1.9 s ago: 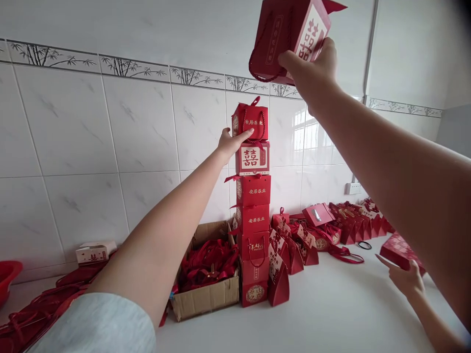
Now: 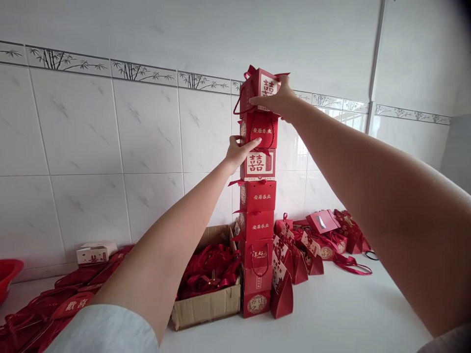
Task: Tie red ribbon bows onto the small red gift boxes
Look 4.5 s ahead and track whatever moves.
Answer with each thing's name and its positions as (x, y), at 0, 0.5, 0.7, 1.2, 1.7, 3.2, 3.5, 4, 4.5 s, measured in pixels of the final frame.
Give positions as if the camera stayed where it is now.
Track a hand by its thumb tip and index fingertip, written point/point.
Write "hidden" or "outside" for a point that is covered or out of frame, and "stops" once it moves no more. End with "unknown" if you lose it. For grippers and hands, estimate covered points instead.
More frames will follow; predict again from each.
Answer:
left hand: (261, 138)/(245, 139) (264, 137)/(248, 138) (262, 137)/(246, 137) (249, 130)/(235, 129) (243, 127)/(228, 126) unknown
right hand: (252, 102)/(274, 82) (243, 101)/(283, 80) (241, 106)/(280, 80) (243, 107)/(280, 72) (242, 106)/(269, 73) outside outside outside outside

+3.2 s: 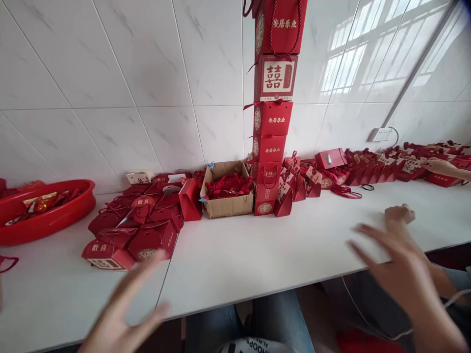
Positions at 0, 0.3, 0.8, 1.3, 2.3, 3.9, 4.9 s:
small red box with rounded flaps: (153, 241) (153, 241) (153, 241) (181, 242) (250, 248) stops
left hand: (169, 306)/(165, 268) (143, 277)/(123, 264) (167, 245)/(127, 239) (185, 256)/(151, 239) (222, 193)/(224, 198) unknown
right hand: (351, 247)/(352, 229) (323, 268)/(321, 249) (281, 265)/(280, 260) (267, 257)/(264, 257) (284, 250)/(279, 240) (308, 238)/(303, 238) (314, 238)/(314, 235)

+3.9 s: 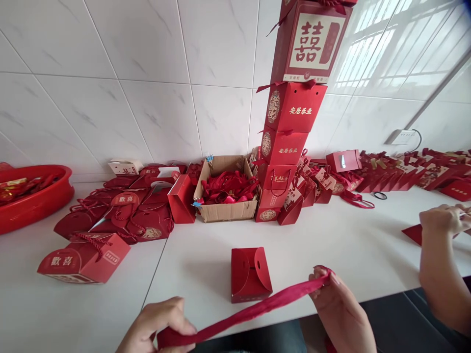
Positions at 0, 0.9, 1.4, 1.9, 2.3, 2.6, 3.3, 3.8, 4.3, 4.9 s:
red satin ribbon: (250, 313) (245, 307) (205, 300) (395, 312) (305, 302) (301, 301) (293, 292) (283, 267) (234, 256) (269, 306)
right hand: (330, 276)/(322, 273) (335, 272)/(333, 266) (344, 277)/(345, 277) outside (272, 270)/(289, 288) (270, 268)/(287, 276) (271, 268)/(283, 278) (313, 262)/(329, 282) (321, 248)/(319, 253) (288, 329)/(283, 332)

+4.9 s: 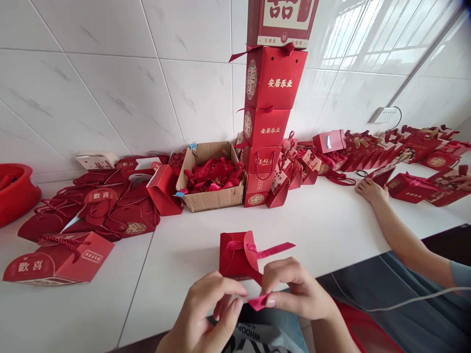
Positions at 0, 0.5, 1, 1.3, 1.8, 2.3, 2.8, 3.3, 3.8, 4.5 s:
red satin ribbon: (254, 284) (283, 247) (250, 282) (249, 283) (249, 279) (242, 259) (233, 250) stops
left hand: (234, 301)/(241, 298) (229, 270)/(224, 269) (217, 266)/(210, 284) (216, 269)/(207, 288) (215, 248)/(214, 270) (202, 249)/(199, 266) (173, 267)/(169, 276) (200, 269)/(193, 300) (194, 254)/(201, 250) (172, 259)/(172, 268)
right hand: (268, 304)/(264, 307) (329, 225)/(325, 234) (229, 247)/(231, 261) (225, 250)/(228, 265) (222, 248)/(225, 262) (279, 227)/(276, 235) (282, 269)/(268, 266) (276, 261)/(264, 252) (285, 245)/(279, 237) (296, 239)/(298, 241)

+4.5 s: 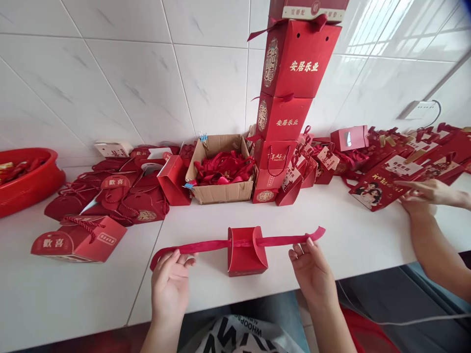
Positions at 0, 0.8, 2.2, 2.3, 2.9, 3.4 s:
red satin ribbon: (241, 242) (231, 243) (263, 240) (264, 239) (268, 226) (259, 190)
left hand: (179, 249)/(178, 257) (145, 231)/(138, 229) (227, 196)/(226, 196) (229, 192)/(228, 190) (237, 191)/(238, 182) (257, 198)/(247, 169)
right hand: (307, 240)/(309, 242) (316, 232)/(318, 233) (284, 208)/(279, 207) (284, 206)/(277, 205) (277, 201)/(272, 199) (268, 198)/(258, 195)

